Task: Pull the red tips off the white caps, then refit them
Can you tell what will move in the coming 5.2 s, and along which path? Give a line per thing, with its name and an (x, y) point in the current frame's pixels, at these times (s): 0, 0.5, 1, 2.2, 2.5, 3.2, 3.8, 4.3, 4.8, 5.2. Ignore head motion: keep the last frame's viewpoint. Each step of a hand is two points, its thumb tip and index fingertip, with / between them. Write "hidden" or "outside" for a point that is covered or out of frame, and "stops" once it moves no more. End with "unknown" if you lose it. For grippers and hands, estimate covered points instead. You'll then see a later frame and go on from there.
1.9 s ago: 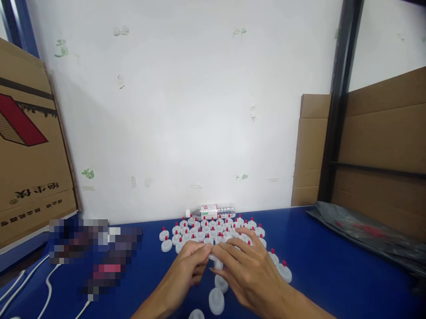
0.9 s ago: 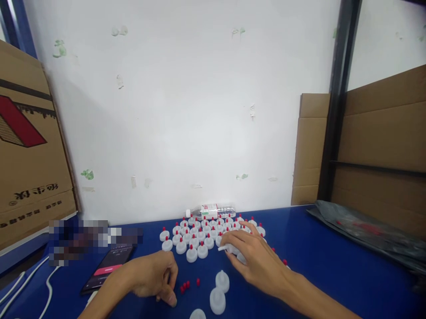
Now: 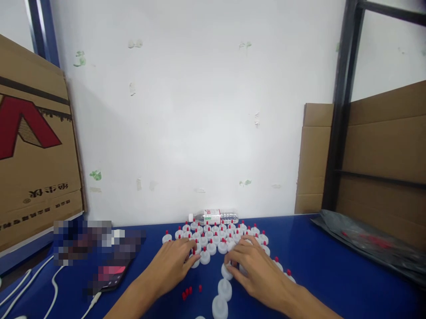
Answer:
white plastic cap: (227, 270) (231, 279) (236, 291) stops
white plastic cap: hidden (225, 262) (225, 260) (229, 259) (226, 260) (223, 270) (225, 275) stops
white plastic cap: hidden hidden hidden hidden hidden hidden hidden (218, 256) (220, 257) (242, 243)
small red tip: hidden (217, 259) hidden (195, 261) (193, 273) hidden hidden hidden hidden hidden
small red tip: hidden hidden hidden hidden hidden hidden hidden (210, 246) (193, 236) (181, 230)
left hand: (197, 255)/(197, 254) (216, 259)/(222, 258) (223, 255)/(212, 283) (196, 266)/(201, 264) (196, 274)/(198, 275) (195, 281)/(202, 282) (201, 255)/(208, 242) (213, 245)/(209, 256) (220, 244)/(214, 270) (188, 231)/(170, 242)
right hand: (230, 266)/(227, 272) (221, 276)/(217, 254) (229, 259)/(217, 248) (227, 261)/(225, 260) (227, 259)/(222, 261) (226, 263)/(225, 268) (226, 262)/(225, 269) (222, 273)/(216, 245) (217, 271)/(208, 254) (240, 238)/(236, 239)

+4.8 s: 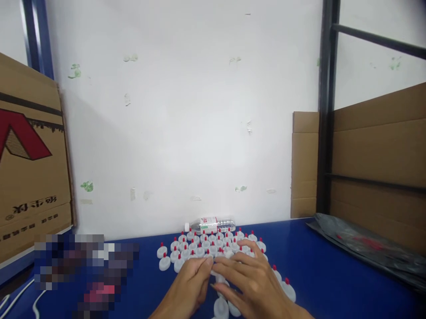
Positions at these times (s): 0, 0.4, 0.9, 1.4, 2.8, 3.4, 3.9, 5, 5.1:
white plastic cap: (217, 269) (240, 252) (223, 263) (208, 287) (209, 297) stops
white plastic cap: hidden hidden hidden hidden (223, 277) (231, 266) (226, 280) outside outside
small red tip: (189, 247) (177, 241) (172, 301) (177, 313) hidden (175, 311) stops
left hand: (217, 255)/(212, 283) (184, 242)/(166, 255) outside/(170, 309) outside/(177, 306) (213, 270)/(216, 285) (188, 252)/(180, 274) (187, 284)/(184, 288) (166, 255)/(168, 260) (170, 252)/(172, 255)
right hand: (214, 284)/(204, 266) (237, 248)/(233, 248) (227, 263)/(224, 267) (221, 287)/(214, 299) (220, 284)/(215, 276) (228, 266)/(222, 263) (225, 280)/(222, 280) (227, 305)/outside (228, 292)/(227, 306)

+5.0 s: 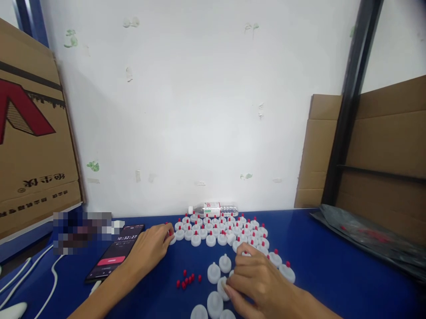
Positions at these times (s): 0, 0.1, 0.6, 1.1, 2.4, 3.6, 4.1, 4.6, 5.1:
white plastic cap: hidden hidden (220, 271) (242, 229) (214, 253) (220, 272) stops
white plastic cap: hidden hidden hidden hidden hidden (237, 247) (230, 239) (220, 270) (220, 261)
small red tip: hidden hidden (208, 265) hidden (191, 262) hidden hidden hidden hidden
left hand: (170, 234)/(171, 239) (173, 232)/(175, 235) (208, 265)/(209, 277) (185, 228)/(175, 255) (191, 258)/(195, 266) (187, 257)/(197, 264) (194, 250)/(208, 249) (211, 269)/(215, 269) (203, 255)/(207, 263)
right hand: (228, 282)/(238, 304) (230, 270)/(229, 283) (218, 278)/(213, 263) (239, 234)/(233, 226) (223, 255)/(214, 257) (234, 244)/(234, 247) (232, 245)/(225, 233) (218, 272)/(208, 253) (220, 264)/(213, 259)

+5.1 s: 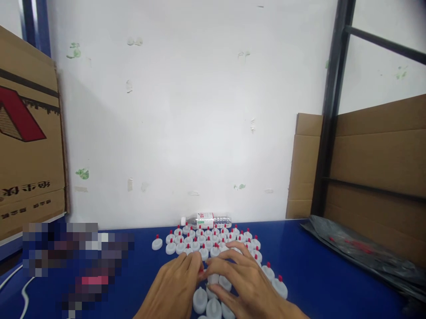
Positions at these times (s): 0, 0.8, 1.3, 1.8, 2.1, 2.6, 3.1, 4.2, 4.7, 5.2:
white plastic cap: (213, 277) (235, 240) (217, 258) (215, 271) stops
white plastic cap: hidden (237, 275) (237, 275) (237, 275) (237, 276) (226, 258) (222, 262) (235, 243) (231, 271) (230, 271)
small red tip: (202, 272) hidden hidden (171, 267) (170, 271) (171, 284) hidden hidden hidden hidden
small red tip: hidden hidden hidden (238, 265) (238, 267) (227, 262) (213, 257) hidden hidden hidden
left hand: (195, 271)/(199, 280) (180, 249)/(171, 270) (176, 265)/(184, 265) (169, 272)/(175, 274) (163, 273)/(170, 278) (166, 281)/(172, 288) (171, 257)/(181, 264) (179, 253)/(171, 269) (170, 263)/(160, 283) (167, 286)/(160, 297)
right hand: (213, 280)/(205, 275) (234, 242)/(231, 241) (225, 263)/(211, 256) (233, 248)/(228, 257) (239, 285)/(233, 272) (229, 267)/(226, 256) (221, 269)/(217, 259) (236, 243)/(229, 242) (228, 264)/(229, 266) (240, 283)/(241, 272)

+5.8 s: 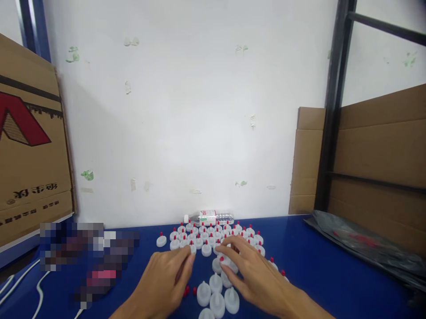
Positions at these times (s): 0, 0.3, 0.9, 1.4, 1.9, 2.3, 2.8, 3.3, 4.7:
white plastic cap: (228, 263) (217, 281) (227, 262) (239, 247) (242, 285) stops
small red tip: (222, 259) hidden hidden hidden (185, 264) (183, 265) hidden hidden hidden
left hand: (192, 257)/(190, 271) (206, 279)/(207, 279) (197, 266)/(193, 288) (185, 259)/(187, 264) (187, 265)/(191, 268) (182, 258)/(184, 271) (179, 264)/(184, 275) (180, 273)/(184, 282) (191, 247)/(184, 270)
right hand: (226, 265)/(214, 250) (213, 295)/(206, 267) (224, 259)/(220, 254) (232, 250)/(231, 248) (242, 277)/(244, 281) (233, 252)/(228, 254) (233, 255)/(227, 257) (232, 263)/(233, 257) (243, 232)/(232, 221)

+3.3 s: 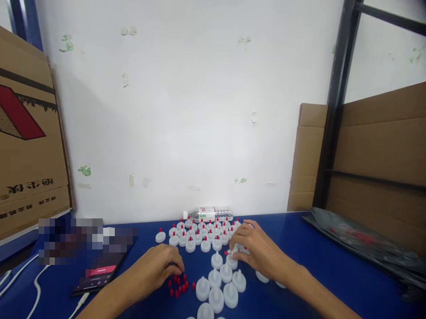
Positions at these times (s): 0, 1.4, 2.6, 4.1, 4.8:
white plastic cap: (236, 252) hidden (227, 248) stops
white plastic cap: hidden hidden hidden (232, 234) (217, 276)
left hand: (179, 268)/(183, 277) (190, 243)/(184, 266) (187, 260)/(186, 266) (189, 255)/(197, 255) (206, 274)/(207, 288)
right hand: (231, 259)/(232, 253) (243, 229)/(232, 218) (231, 245)/(229, 248) (235, 243)/(225, 226) (216, 286)/(207, 261)

